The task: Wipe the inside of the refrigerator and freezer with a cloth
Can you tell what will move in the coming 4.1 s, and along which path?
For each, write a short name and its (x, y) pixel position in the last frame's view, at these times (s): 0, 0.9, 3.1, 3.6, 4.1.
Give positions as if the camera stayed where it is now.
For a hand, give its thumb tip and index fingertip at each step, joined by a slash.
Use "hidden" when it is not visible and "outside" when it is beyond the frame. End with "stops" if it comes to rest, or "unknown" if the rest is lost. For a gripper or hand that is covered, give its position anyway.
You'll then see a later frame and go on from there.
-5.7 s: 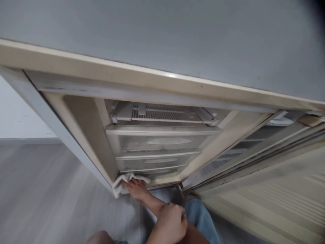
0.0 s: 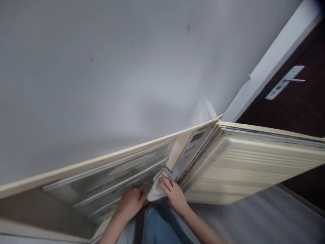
white cleaning cloth: (158, 186) (170, 217) (257, 111) (271, 145) outside
right hand: (169, 191)/(159, 182) (170, 193)/(163, 190) (270, 125)/(261, 118) (286, 137)/(287, 143) unknown

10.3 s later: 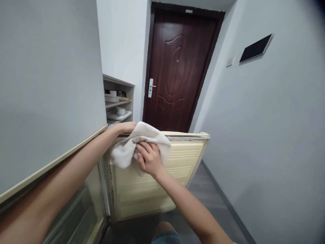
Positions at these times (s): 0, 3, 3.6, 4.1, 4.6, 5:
white cleaning cloth: (141, 141) (197, 223) (199, 210) (181, 204) (163, 197) (160, 201)
cream freezer door: (155, 176) (168, 175) stops
left hand: (146, 129)/(142, 131) (192, 225)/(195, 221) (175, 192)/(172, 195) (166, 173)/(168, 176) (174, 177)/(174, 184) (169, 171)/(169, 177)
right hand: (137, 154)/(134, 146) (195, 189)/(183, 181) (204, 183)/(195, 174) (214, 202)/(197, 197) (167, 214)/(172, 189) (164, 216)/(159, 196)

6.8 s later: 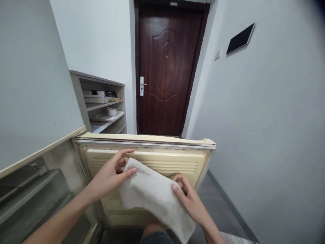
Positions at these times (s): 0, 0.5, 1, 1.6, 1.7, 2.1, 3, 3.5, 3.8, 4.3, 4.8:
white cleaning cloth: (156, 197) (145, 200) (148, 176) (150, 152) (140, 151) (121, 148) (181, 147) (176, 138) (168, 152) (153, 151) (180, 144)
cream freezer door: (145, 182) (145, 182) (149, 188) (149, 181) (148, 178) (145, 175) (138, 171) stops
left hand: (137, 168)/(134, 159) outside (129, 132)/(122, 139) (130, 128)/(121, 139) (130, 128)/(121, 138) unknown

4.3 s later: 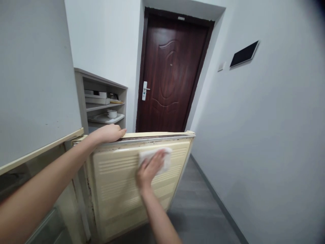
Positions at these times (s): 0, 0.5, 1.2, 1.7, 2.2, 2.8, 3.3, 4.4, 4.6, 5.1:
white cleaning cloth: (155, 161) (183, 154) (153, 152) (115, 159) (118, 214) (121, 180) (173, 164) (175, 156) (138, 169) (179, 150)
cream freezer door: (137, 183) (139, 183) (144, 181) (141, 184) (145, 182) (141, 181) (138, 183) (138, 182) (135, 180) (135, 177)
right hand: (147, 162)/(160, 153) (180, 152)/(193, 151) (145, 154)/(150, 143) (85, 173)/(90, 155) (119, 220)/(104, 218) (116, 192)/(107, 181) (172, 163)/(172, 157) (174, 161)/(175, 152) (135, 174)/(132, 162) (175, 150)/(186, 143)

